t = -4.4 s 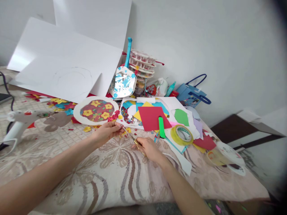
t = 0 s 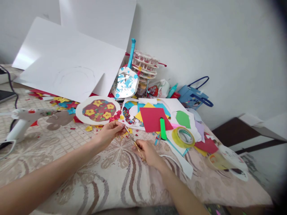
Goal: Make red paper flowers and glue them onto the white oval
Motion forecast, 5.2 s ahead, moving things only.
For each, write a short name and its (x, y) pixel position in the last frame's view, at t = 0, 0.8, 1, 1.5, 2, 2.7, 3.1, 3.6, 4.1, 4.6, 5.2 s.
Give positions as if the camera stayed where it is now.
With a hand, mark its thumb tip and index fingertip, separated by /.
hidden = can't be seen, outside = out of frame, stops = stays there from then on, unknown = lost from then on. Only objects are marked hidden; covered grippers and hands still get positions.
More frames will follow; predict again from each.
gold-handled scissors: (135, 143) (135, 143) (136, 142) (150, 130) stops
small red paper flower: (124, 127) (124, 127) (124, 127) (127, 130) (128, 130) (131, 131) (130, 130) stops
left hand: (126, 125)/(123, 127) (125, 124)/(123, 127) (125, 124)/(122, 126) (128, 128)/(126, 130) (129, 130)/(126, 131) (129, 131)/(129, 131) (130, 132)/(129, 131) (128, 130)/(126, 129) (129, 132)/(127, 130) (129, 132)/(128, 130) (129, 131)/(128, 124)
right hand: (134, 147)/(139, 152) (134, 147)/(137, 153) (134, 146)/(137, 152) (150, 133)/(150, 132) (128, 128)/(129, 130) (131, 130)/(132, 132) (131, 130)/(132, 133) (131, 131)/(132, 131) (131, 131)/(132, 133) stops

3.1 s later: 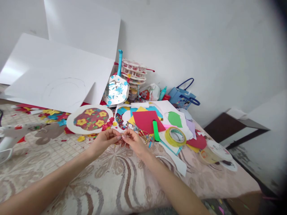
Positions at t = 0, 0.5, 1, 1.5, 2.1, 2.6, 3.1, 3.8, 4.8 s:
left hand: (122, 137)/(121, 137) (120, 136)/(119, 135) (121, 137)/(120, 136) (121, 138)/(120, 136) (121, 136)/(120, 130) (121, 136)/(120, 133) (121, 135)/(123, 139) (120, 137)/(120, 138) unknown
right hand: (123, 136)/(124, 138) (123, 137)/(124, 137) (123, 136)/(125, 138) (123, 137)/(124, 139) (123, 137)/(123, 140) (122, 138)/(121, 140) (126, 138)/(125, 141) (125, 138)/(124, 140) (130, 131)/(129, 135)

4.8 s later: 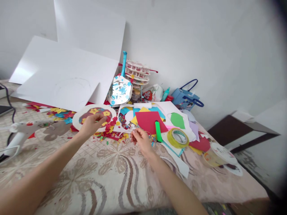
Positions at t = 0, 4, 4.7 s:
right hand: (133, 130)/(132, 134) (145, 135)/(143, 132) (113, 110)/(113, 111)

